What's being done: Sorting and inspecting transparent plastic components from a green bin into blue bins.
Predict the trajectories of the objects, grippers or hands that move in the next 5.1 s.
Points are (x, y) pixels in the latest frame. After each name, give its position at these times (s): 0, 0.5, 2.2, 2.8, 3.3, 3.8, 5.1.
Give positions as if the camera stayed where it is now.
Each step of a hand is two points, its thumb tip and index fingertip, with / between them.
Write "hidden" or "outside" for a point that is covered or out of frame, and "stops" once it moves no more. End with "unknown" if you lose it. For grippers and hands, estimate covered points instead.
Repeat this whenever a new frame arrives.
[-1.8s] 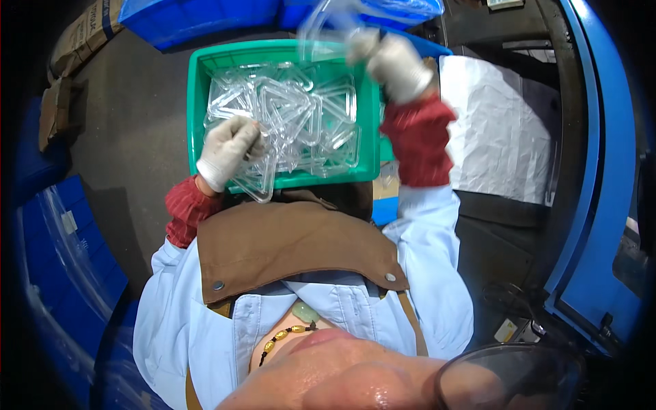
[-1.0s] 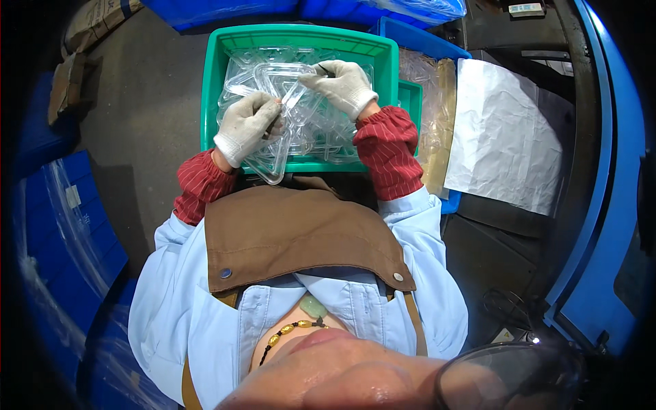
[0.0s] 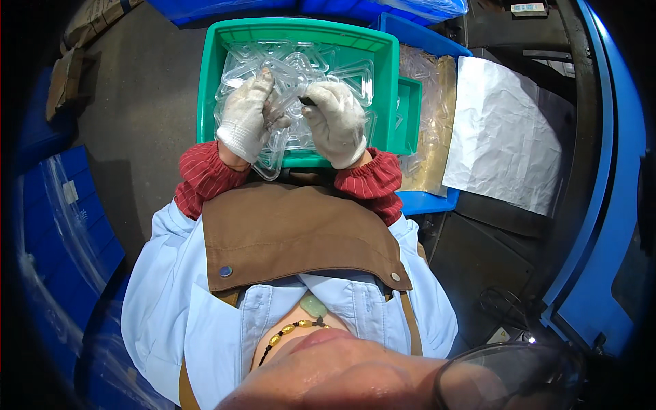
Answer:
small black trimming knife: (308, 100) hidden hidden (385, 80) hidden hidden hidden
clear plastic triangle: hidden hidden hidden (356, 70) (286, 61) (291, 81) (299, 18)
left hand: (264, 71)/(270, 88) (265, 75)/(280, 83) (281, 72)/(279, 88) (284, 85)/(282, 86) (256, 48)/(269, 55) (271, 57)/(282, 76) (269, 71)/(276, 92)
right hand: (301, 106)/(302, 92) (319, 109)/(312, 97) outside (367, 78)/(370, 68) (323, 80)/(314, 70) (326, 94)/(318, 86) (334, 20)/(320, 17)

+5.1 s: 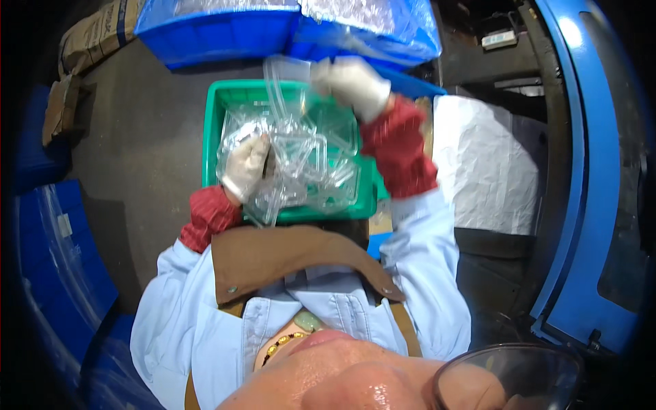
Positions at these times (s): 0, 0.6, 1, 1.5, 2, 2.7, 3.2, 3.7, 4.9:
small black trimming knife: hidden (370, 150) (349, 147) hidden hidden hidden hidden hidden hidden
clear plastic triangle: hidden (339, 132) (312, 144) (294, 142) (331, 174) (293, 143) hidden hidden hidden
clear plastic triangle: hidden hidden hidden hidden hidden hidden hidden (326, 141) (289, 153)
left hand: (265, 137)/(271, 156) (270, 142)/(272, 158) (263, 125)/(266, 115) (275, 121)/(276, 141) (320, 170)/(319, 178) (268, 145)/(265, 160) (264, 145)/(264, 158) (273, 145)/(272, 156) (262, 135)/(273, 136)
right hand: (322, 88)/(310, 85) (346, 136)/(351, 132) (332, 143)/(327, 133) (333, 161)/(321, 146) (332, 149)/(317, 141) (309, 143)/(314, 151) (299, 36)/(299, 31) (346, 131)/(347, 122) (308, 156)/(311, 148)

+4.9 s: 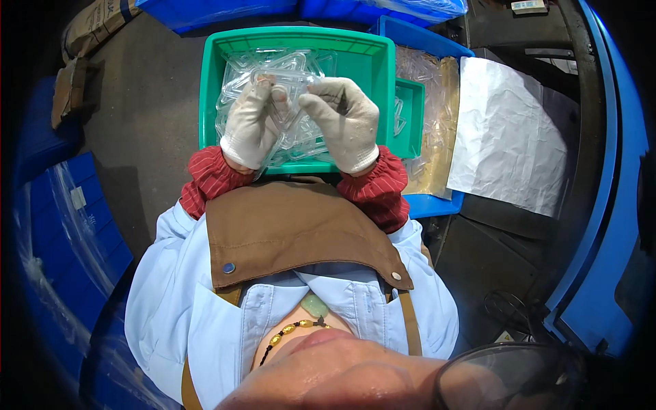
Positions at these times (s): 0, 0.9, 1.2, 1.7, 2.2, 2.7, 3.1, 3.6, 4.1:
small black trimming knife: hidden hidden (336, 100) (356, 34) (390, 71) (422, 113) (422, 138) (383, 126) (329, 114)
clear plastic triangle: (288, 96) (285, 104) (298, 85) (273, 4) hidden hidden hidden hidden hidden
clear plastic triangle: hidden hidden hidden hidden hidden (360, 87) (315, 109) (316, 107) (303, 100)
left hand: (260, 80)/(272, 81) (263, 83)/(272, 95) (268, 72)/(288, 82) (271, 90)/(277, 108) (272, 86)/(276, 107) (259, 78)/(267, 98) (289, 66)/(328, 103) (296, 99)/(305, 99) (293, 99)/(301, 85)
right hand: (307, 98)/(311, 90) (348, 86)/(327, 89) (312, 102)/(316, 93) (308, 4)/(307, 3) (340, 132)/(350, 112) (397, 106)/(398, 102) (376, 131)/(368, 123) (358, 116)/(362, 105) (304, 113)/(319, 88)

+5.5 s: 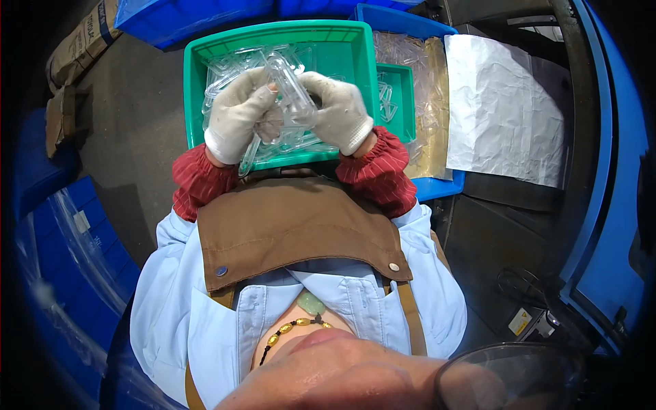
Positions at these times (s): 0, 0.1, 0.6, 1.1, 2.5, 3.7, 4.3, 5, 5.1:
small black trimming knife: (315, 99) (316, 98) (333, 87) (457, 168) hidden (338, 36) (320, 46) (306, 54) (317, 50)
clear plastic triangle: (288, 90) (286, 87) (231, 127) hidden (280, 93) (294, 51) (290, 18) hidden hidden
left hand: (267, 83)/(281, 74) (263, 87)/(266, 80) (228, 103)/(236, 111) (247, 105)/(254, 104) (256, 74)/(272, 84) (278, 114)/(277, 90) (283, 121)/(284, 100) (277, 118)/(282, 109) (274, 116)/(275, 110)
right hand: (290, 107)/(287, 85) (298, 103)/(297, 81) (320, 86)/(320, 77) (456, 140)/(445, 135) (311, 103)/(310, 90) (313, 46)/(318, 58) (312, 2)/(318, 9) (290, 67)/(297, 65) (298, 56)/(307, 59)

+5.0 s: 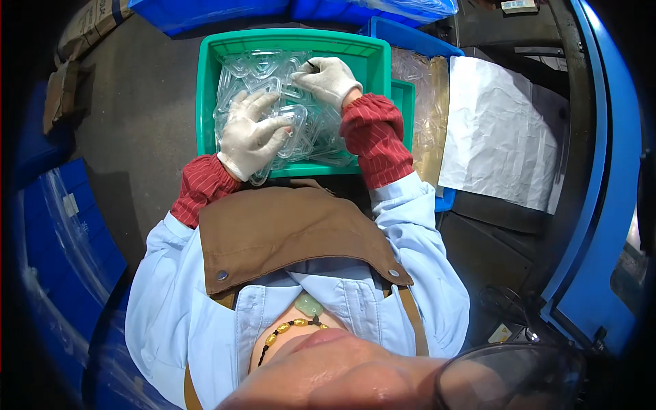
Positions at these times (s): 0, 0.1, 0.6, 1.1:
small black trimming knife: (313, 68) (325, 66) (368, 95) (326, 110)
clear plastic triangle: (290, 79) (293, 75) (325, 83) (292, 91)
left hand: (280, 130)/(286, 123) (278, 128)/(279, 123) (319, 94)/(325, 68) (274, 74)/(282, 83)
right hand: (296, 79)/(303, 77) (306, 70)/(313, 73) (336, 101)/(341, 97) (320, 118)/(319, 102)

